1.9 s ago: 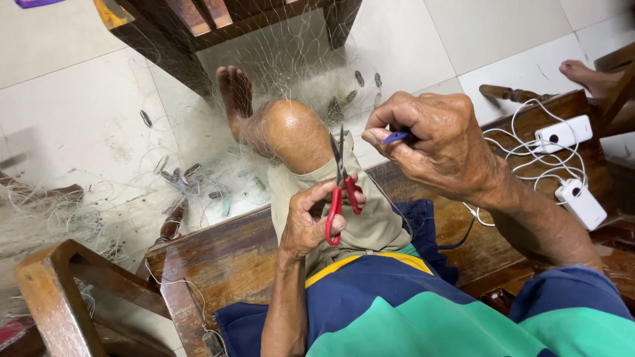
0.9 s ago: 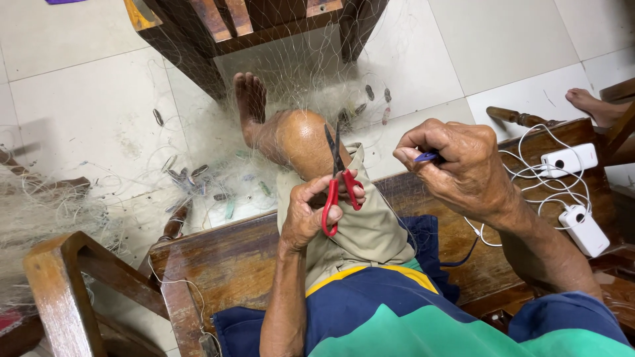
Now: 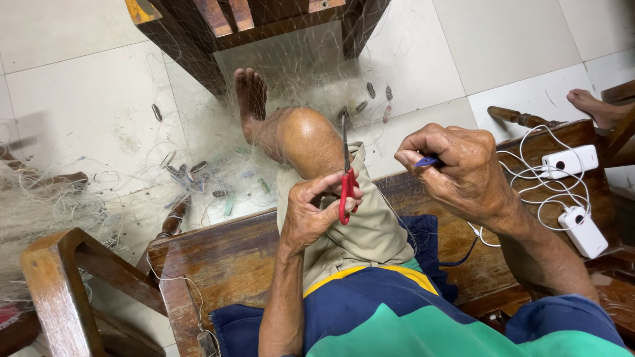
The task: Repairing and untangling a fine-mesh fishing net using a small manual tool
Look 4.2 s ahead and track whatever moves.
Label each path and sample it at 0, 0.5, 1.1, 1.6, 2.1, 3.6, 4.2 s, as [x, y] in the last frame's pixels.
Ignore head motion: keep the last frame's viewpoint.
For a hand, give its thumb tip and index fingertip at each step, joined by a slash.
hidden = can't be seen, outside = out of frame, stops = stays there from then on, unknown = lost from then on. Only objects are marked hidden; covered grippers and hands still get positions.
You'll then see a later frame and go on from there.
red-handled scissors: [347, 173] [217, 231] [68, 342] [66, 339] [63, 335] [60, 326] [60, 326]
blue netting needle: [429, 162] [443, 144] [392, 157] [388, 174] [372, 162] [318, 114] [357, 128]
fine-mesh fishing net: [308, 89] [261, 100] [291, 62] [301, 57] [292, 59] [252, 74] [265, 68]
left hand: [354, 204]/[349, 174] [201, 256]/[181, 237] [74, 351]/[61, 337] unknown
right hand: [403, 152]/[408, 160] [416, 140]/[416, 130] [384, 159]/[369, 162] [385, 175]/[368, 167] [366, 162]/[353, 154] [282, 141]/[289, 121] [336, 125]/[339, 128]

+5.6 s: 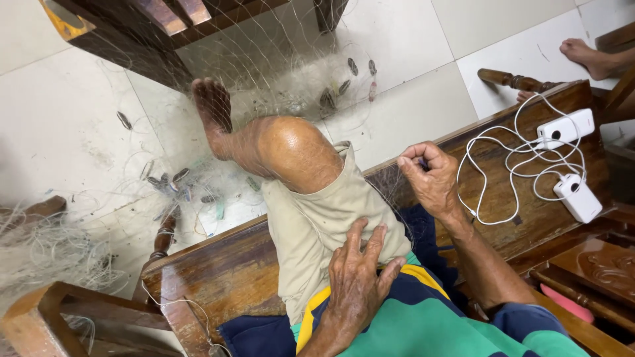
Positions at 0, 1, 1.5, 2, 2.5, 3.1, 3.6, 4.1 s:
blue netting needle: [420, 162] [360, 120] [387, 96] [389, 107] [391, 102] [403, 113] [407, 206] [419, 210]
fine-mesh fishing net: [283, 79] [287, 76] [286, 75] [294, 82] [293, 94] [297, 106] [293, 93] [285, 88]
left hand: [403, 257]/[383, 227] [403, 257]/[382, 230] [400, 267]/[375, 231] [400, 262]/[375, 228] [373, 267]/[353, 240] [386, 280]/[373, 259] [391, 280]/[379, 256] [335, 277]/[333, 252]
right hand: [401, 159]/[405, 160] [336, 123]/[338, 118] [362, 88]/[370, 99] [364, 99]/[370, 108] [367, 86]/[369, 94] [379, 96]/[381, 102] [377, 203]/[379, 184] [402, 199]/[402, 199]

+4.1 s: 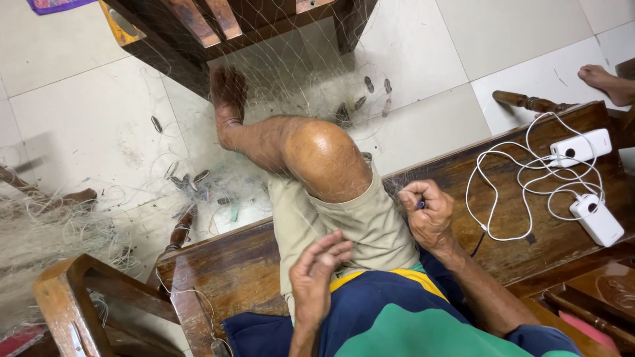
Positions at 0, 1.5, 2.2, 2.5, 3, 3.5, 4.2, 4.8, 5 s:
blue netting needle: [421, 203] [410, 183] [384, 191] [377, 186] [382, 185] [393, 206] [408, 201] [414, 206] [415, 208]
fine-mesh fishing net: [300, 85] [302, 76] [305, 71] [298, 75] [283, 81] [288, 79] stops
left hand: [335, 258]/[335, 237] [277, 79]/[284, 92] [304, 74]/[286, 82] [285, 70]/[266, 76] [320, 167]/[319, 162] [329, 164]/[325, 165] [307, 148]/[305, 144] [317, 161]/[313, 162] [309, 154]/[307, 157]
right hand: [404, 192]/[405, 193] [394, 167]/[397, 169] [353, 207]/[366, 164] [344, 211]/[359, 160] [352, 208]/[366, 162] [368, 203]/[375, 203] [389, 194]/[396, 203] [398, 198]/[404, 208] [399, 197]/[407, 207]

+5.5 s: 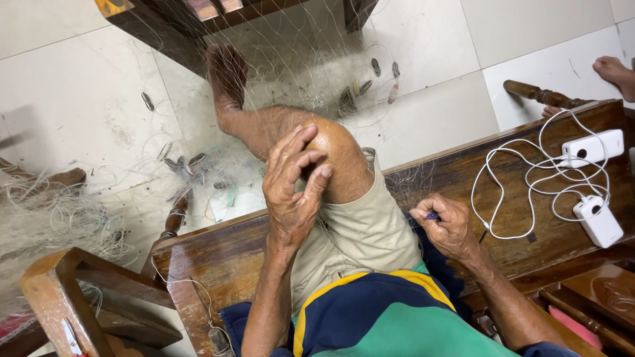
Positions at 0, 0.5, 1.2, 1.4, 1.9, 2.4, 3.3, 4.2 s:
blue netting needle: [432, 216] [435, 206] [420, 208] [420, 207] [427, 203] [424, 205] [423, 199] [413, 198]
left hand: [327, 166]/[324, 156] [355, 200]/[314, 154] [324, 207]/[255, 140] [311, 214]/[259, 145] [220, 144]/[212, 133] [331, 139]/[312, 111] [320, 76]/[302, 79] [273, 113]/[256, 84]
right hand: [414, 206]/[421, 215] [418, 198]/[423, 205] [402, 200]/[409, 209] [402, 200]/[409, 208] [408, 193]/[415, 202] [405, 197]/[412, 205] [403, 192]/[411, 195] [394, 190]/[399, 196]

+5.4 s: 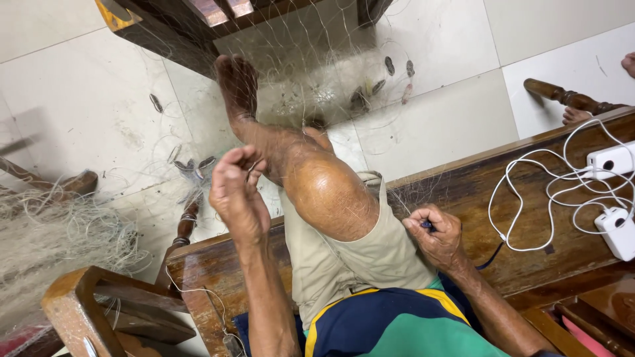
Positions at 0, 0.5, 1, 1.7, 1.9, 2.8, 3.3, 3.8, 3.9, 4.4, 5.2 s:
blue netting needle: [427, 225] [439, 229] [465, 241] [548, 208] [565, 187] [516, 193] [400, 254] [385, 238] [383, 237] [388, 235] [477, 219]
fine-mesh fishing net: [313, 83] [312, 85] [315, 79] [314, 81] [309, 88] [297, 91] [295, 91] [292, 85] [291, 84] [297, 70] [309, 100]
left hand: [235, 172]/[239, 151] [313, 222]/[290, 203] [328, 203]/[329, 201] [323, 196]/[319, 197] [318, 197]/[311, 195] [327, 205]/[326, 202] [317, 189]/[315, 185] [316, 178]/[310, 174] [315, 177]/[309, 174] [315, 172]/[295, 165] [312, 187]/[297, 179]
right hand: [406, 218]/[411, 223] [419, 224]/[424, 224] [445, 235]/[450, 223] [530, 199]/[543, 187] [538, 175]/[563, 158] [491, 187]/[508, 163] [376, 246]/[372, 225] [360, 236]/[355, 214] [358, 237]/[353, 214] [359, 236]/[358, 209] [465, 225]/[458, 222]

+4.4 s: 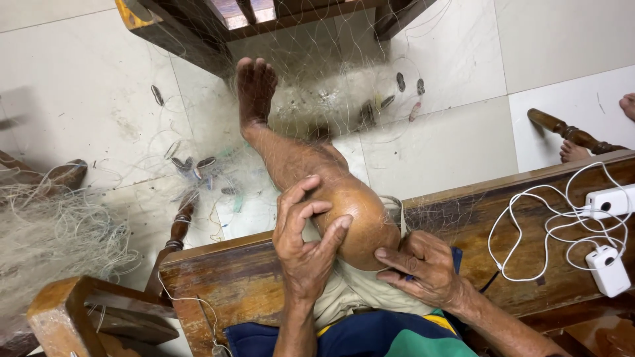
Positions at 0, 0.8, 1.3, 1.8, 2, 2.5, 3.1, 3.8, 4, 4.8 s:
blue netting needle: [410, 278] [510, 280] [478, 308] [399, 347] [356, 356] outside [286, 335] [315, 336] [329, 343] outside
fine-mesh fishing net: [325, 93] [336, 127] [332, 131] [329, 143] [330, 147] [339, 128] [345, 135] stops
left hand: [347, 214]/[328, 205] [342, 228]/[326, 217] [320, 248]/[307, 234] [386, 352]/[383, 338] outside/[360, 345] outside [290, 341]/[286, 328] outside/[317, 329] [325, 345]/[322, 328] outside
right hand: [378, 274]/[381, 249] [498, 285]/[489, 280] [472, 320]/[451, 292] outside/[386, 331] [410, 353]/[402, 327] [419, 303]/[407, 295] [370, 323]/[375, 303] outside/[339, 342] outside/[324, 334] [378, 319]/[375, 318]

